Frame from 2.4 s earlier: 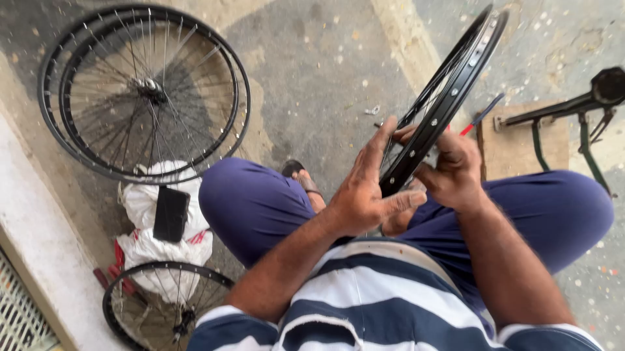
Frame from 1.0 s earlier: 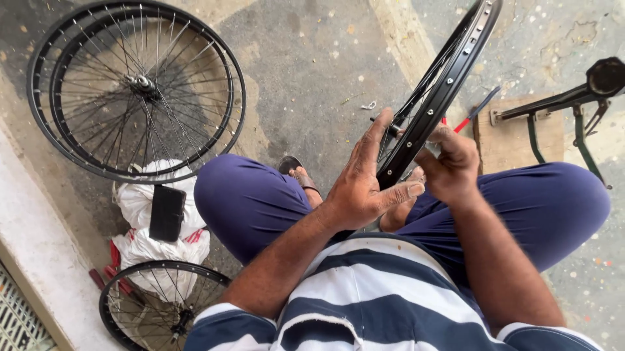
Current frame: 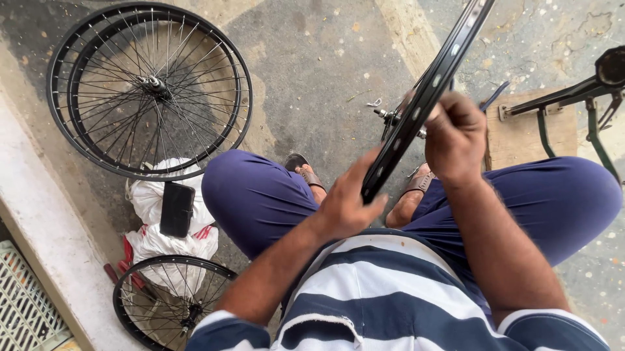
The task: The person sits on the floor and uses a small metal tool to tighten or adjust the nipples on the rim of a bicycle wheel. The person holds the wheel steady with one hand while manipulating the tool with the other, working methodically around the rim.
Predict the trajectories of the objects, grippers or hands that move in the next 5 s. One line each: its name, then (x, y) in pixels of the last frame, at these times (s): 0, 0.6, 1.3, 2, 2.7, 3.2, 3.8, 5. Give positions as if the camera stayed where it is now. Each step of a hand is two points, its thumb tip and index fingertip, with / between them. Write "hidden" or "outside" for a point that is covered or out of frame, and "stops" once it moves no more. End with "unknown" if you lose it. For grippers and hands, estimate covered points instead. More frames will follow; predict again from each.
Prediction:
small metal spoke wrench: (434, 113) hidden hidden (417, 152) (422, 154) (420, 152) (417, 150) (426, 153)
left hand: (387, 197)/(384, 144) (419, 183)/(385, 105) (415, 189)/(375, 113) (414, 189)/(372, 115) (415, 188)/(376, 109) (415, 187)/(376, 110) (414, 189)/(375, 112) (418, 191)/(380, 113)
right hand: (428, 108)/(420, 108) (416, 136)/(402, 116) (390, 150)/(408, 123) (382, 135)/(405, 134) (399, 148)/(414, 127) (414, 139)/(416, 131) (415, 148)/(398, 122) (389, 143)/(425, 142)

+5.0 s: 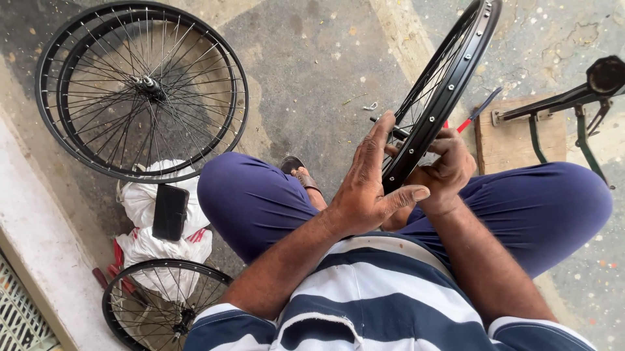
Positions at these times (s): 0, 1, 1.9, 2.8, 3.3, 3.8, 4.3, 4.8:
black spoked bicycle wheel: (427, 112) (438, 125) (430, 116) (415, 111) (417, 109) (413, 105) (421, 105) (413, 107)
small metal spoke wrench: (429, 158) hidden (496, 76) (418, 147) (429, 140) stops
left hand: (422, 196)/(384, 118) (406, 214)/(407, 171) (403, 184)/(403, 128) (394, 193)/(382, 119) (394, 193)/(381, 120) (396, 192)/(373, 119) (397, 194)/(378, 124) (400, 194)/(371, 121)
right hand: (391, 147)/(428, 147) (448, 119)/(430, 106) (495, 91)/(502, 82) (415, 147)/(399, 105) (397, 124)/(417, 128) (408, 143)/(406, 112) (390, 115)/(403, 92) (389, 125)/(423, 124)

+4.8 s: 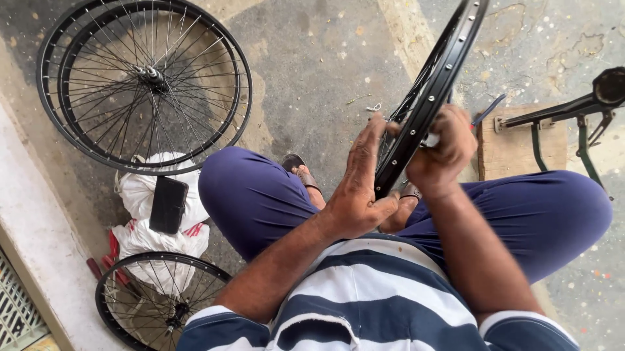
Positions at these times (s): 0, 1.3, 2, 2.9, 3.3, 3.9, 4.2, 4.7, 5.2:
small metal spoke wrench: (430, 140) (429, 136) (434, 139) (437, 124) (415, 146) (420, 151) (416, 149) (418, 151) (408, 157)
left hand: (401, 196)/(376, 122) (396, 194)/(374, 123) (396, 194)/(375, 122) (388, 210)/(390, 157) (395, 182)/(392, 105) (416, 187)/(382, 109) (414, 184)/(376, 113) (415, 187)/(377, 112) (412, 182)/(375, 113)
right hand: (392, 126)/(426, 128) (416, 139)/(417, 118) (412, 132)/(418, 121) (432, 122)/(424, 115) (410, 145)/(413, 136) (395, 129)/(414, 138) (408, 146)/(415, 140) (415, 146)/(418, 121) (405, 154)/(412, 145)

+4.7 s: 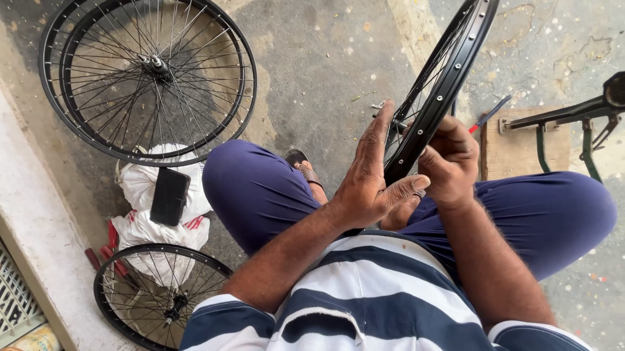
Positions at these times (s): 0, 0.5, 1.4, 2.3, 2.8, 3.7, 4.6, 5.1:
left hand: (420, 187)/(384, 110) (417, 182)/(383, 111) (415, 183)/(381, 113) (415, 183)/(377, 112) (418, 191)/(379, 116) (417, 190)/(382, 120) (393, 213)/(390, 161) (399, 179)/(391, 108)
right hand: (421, 146)/(425, 121) (410, 153)/(418, 144) (419, 138)/(405, 118) (410, 155)/(390, 129) (400, 134)/(422, 140) (395, 138)/(398, 121) (432, 113)/(424, 109) (415, 142)/(419, 131)

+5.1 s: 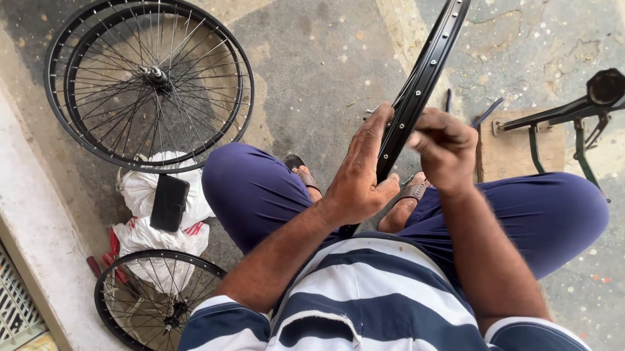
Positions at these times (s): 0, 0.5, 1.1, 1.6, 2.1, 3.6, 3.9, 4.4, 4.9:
black spoked bicycle wheel: (407, 109) (412, 103) (411, 102) (414, 102) (412, 107) (424, 124) (413, 136) (406, 135) (419, 125)
small metal spoke wrench: (414, 140) (423, 136) (423, 137) (424, 138) (425, 140) (431, 144) (430, 156) (414, 170) (431, 157)
left hand: (393, 177)/(382, 107) (414, 181)/(378, 108) (412, 178)/(379, 111) (412, 183)/(379, 114) (414, 183)/(392, 120) (421, 186)/(402, 122) (385, 127)/(413, 130) (400, 129)/(422, 137) (385, 130)/(414, 141)
right hand: (408, 140)/(412, 128) (393, 113)/(410, 111) (415, 115)/(393, 97) (392, 121)/(418, 130) (424, 145)/(400, 125) (417, 131)/(434, 134) (414, 152)/(424, 139) (409, 169)/(416, 125) (395, 135)/(420, 145)

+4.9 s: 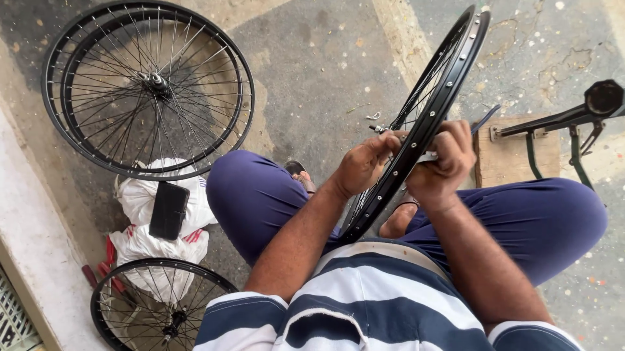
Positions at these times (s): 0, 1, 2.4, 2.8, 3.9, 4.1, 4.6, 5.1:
black spoked bicycle wheel: (415, 127) (412, 125) (382, 152) (386, 161) (386, 132) (386, 124) (383, 128) (385, 129)
small metal spoke wrench: (428, 157) (431, 159) (394, 151) (397, 149) (403, 142) (398, 139) (392, 142) (399, 145)
left hand: (382, 132)/(410, 142) (390, 138)/(417, 135) (373, 182)/(369, 124) (389, 158)/(365, 101) (435, 50)/(454, 13) (436, 41)/(460, 4) (426, 41)/(449, 6) (438, 40)/(460, 9)
right hand: (392, 137)/(417, 145) (404, 143)/(423, 143) (374, 163)/(377, 147) (378, 147)/(366, 140) (391, 151)/(397, 128) (383, 147)/(376, 128) (386, 141)/(368, 125) (395, 144)/(395, 134)

